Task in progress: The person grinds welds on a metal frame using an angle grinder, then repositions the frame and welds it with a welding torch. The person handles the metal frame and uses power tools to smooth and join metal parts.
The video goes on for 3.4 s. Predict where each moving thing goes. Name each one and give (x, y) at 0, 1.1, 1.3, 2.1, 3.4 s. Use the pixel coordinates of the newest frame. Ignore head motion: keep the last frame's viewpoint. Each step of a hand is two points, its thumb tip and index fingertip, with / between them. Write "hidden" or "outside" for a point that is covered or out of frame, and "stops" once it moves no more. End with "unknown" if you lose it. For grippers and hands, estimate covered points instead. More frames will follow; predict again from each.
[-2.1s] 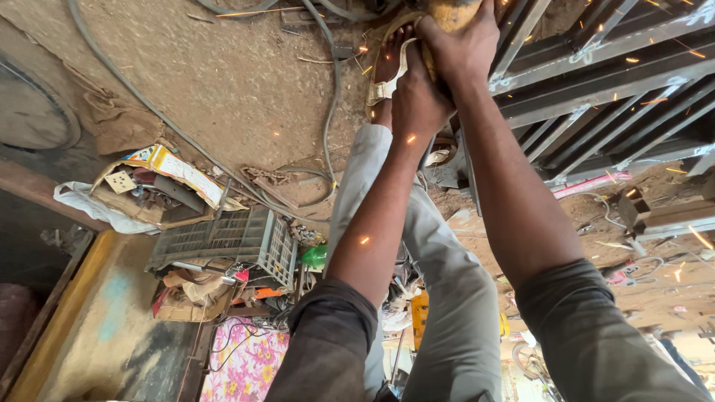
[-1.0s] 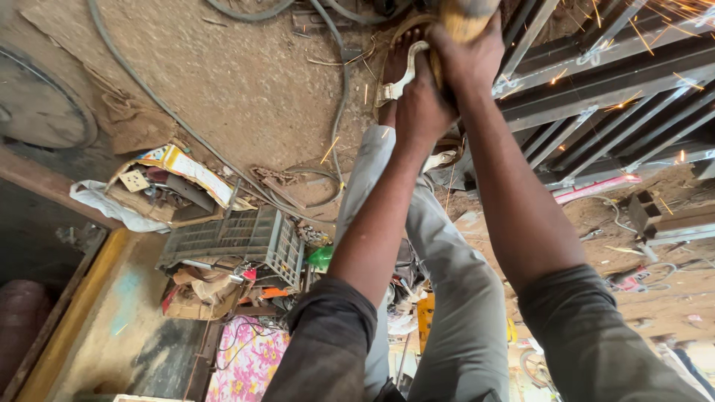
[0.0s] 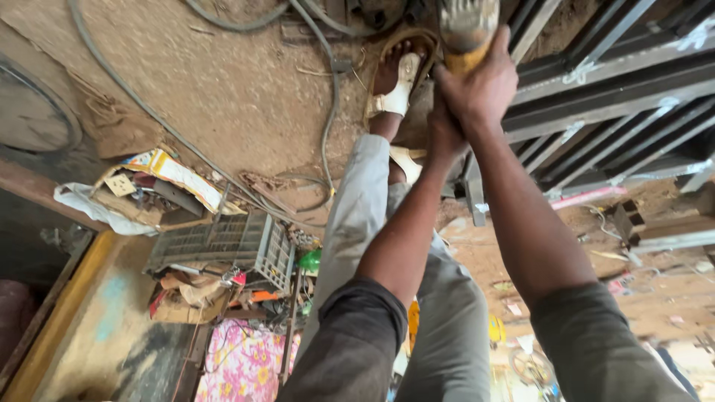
yellow angle grinder: (465, 61) outside outside outside outside
left hand: (490, 101)/(457, 62) (697, 48)/outside outside outside outside
right hand: (446, 68)/(493, 37) outside outside outside outside

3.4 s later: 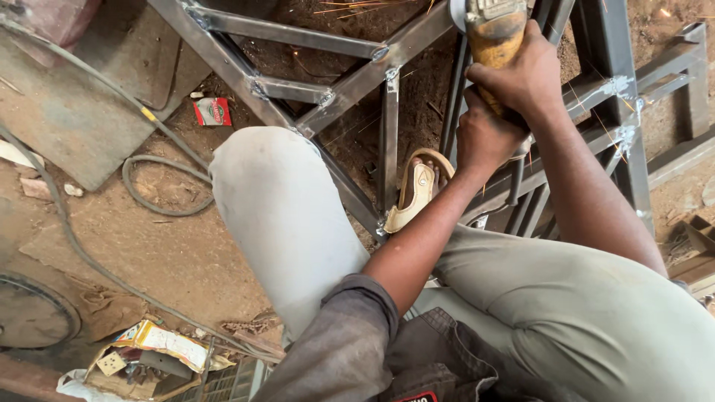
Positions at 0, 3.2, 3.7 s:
yellow angle grinder: (496, 48) outside (583, 2)
left hand: (536, 114)/(492, 91) (577, 55)/(546, 5) (579, 70)/(552, 37)

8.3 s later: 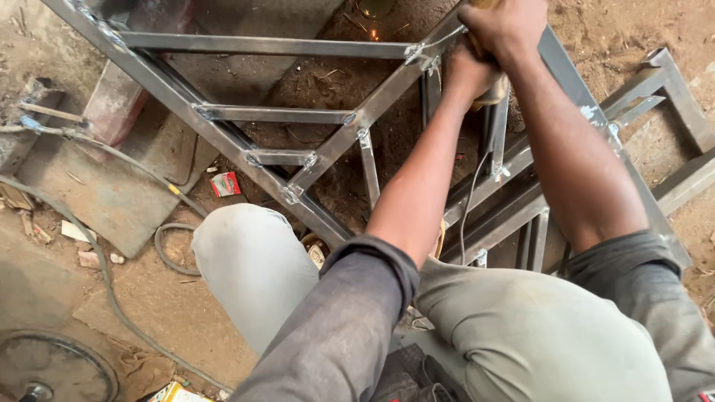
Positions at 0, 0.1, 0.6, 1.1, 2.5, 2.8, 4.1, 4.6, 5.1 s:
yellow angle grinder: (480, 9) (479, 17) (428, 103) (354, 156) (400, 125) (373, 138) (284, 133) (266, 144) (269, 121)
left hand: (512, 55)/(493, 33) (501, 75)/(472, 51) (452, 152)/(407, 126) (405, 167)/(371, 169) (453, 147)/(439, 144) (423, 152)/(401, 149) (313, 131)/(269, 133) (303, 134)/(260, 139) (296, 120)/(262, 124)
right hand: (465, 9)/outside (468, 14)/(504, 12) (409, 118)/(439, 87) (351, 173)/(339, 126) (392, 145)/(386, 109) (367, 156)/(358, 107) unknown

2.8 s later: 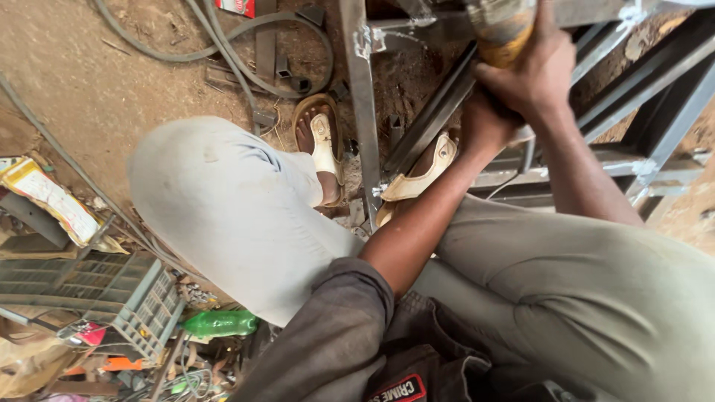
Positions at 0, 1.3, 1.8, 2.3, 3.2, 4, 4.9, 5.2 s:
yellow angle grinder: (503, 49) outside outside outside (421, 22) (433, 33) (575, 79) outside
left hand: (534, 106)/(507, 83) outside outside outside (476, 73)/(414, 49) (478, 81)/(432, 61) (611, 220)/(497, 96) outside

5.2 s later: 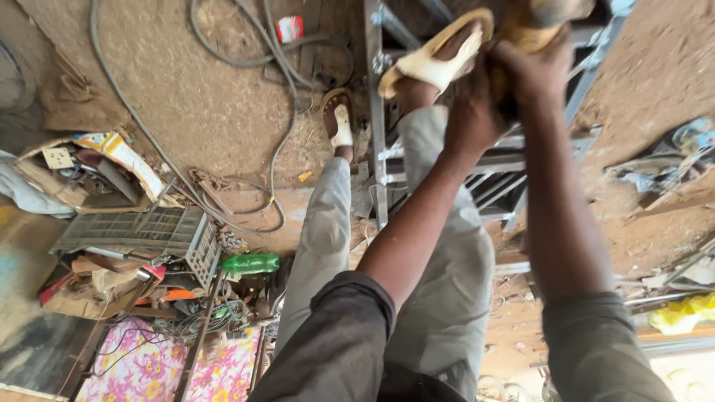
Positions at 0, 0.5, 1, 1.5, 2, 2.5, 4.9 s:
yellow angle grinder: (527, 33) outside outside outside outside outside outside
left hand: (519, 104)/(479, 48) (482, 26)/outside outside outside outside outside outside
right hand: (500, 51)/(541, 22) outside outside outside outside outside unknown

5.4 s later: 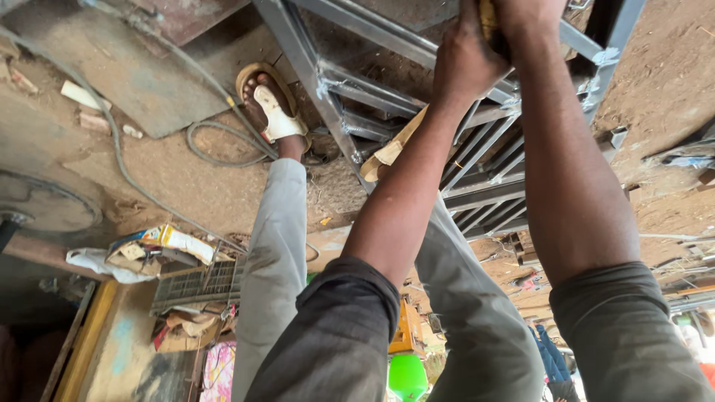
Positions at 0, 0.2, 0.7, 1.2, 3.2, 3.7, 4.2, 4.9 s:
yellow angle grinder: (489, 16) (494, 8) (490, 8) outside outside outside outside outside
left hand: (512, 34)/outside (515, 27)/outside (514, 33)/outside (509, 30)/outside outside outside outside outside

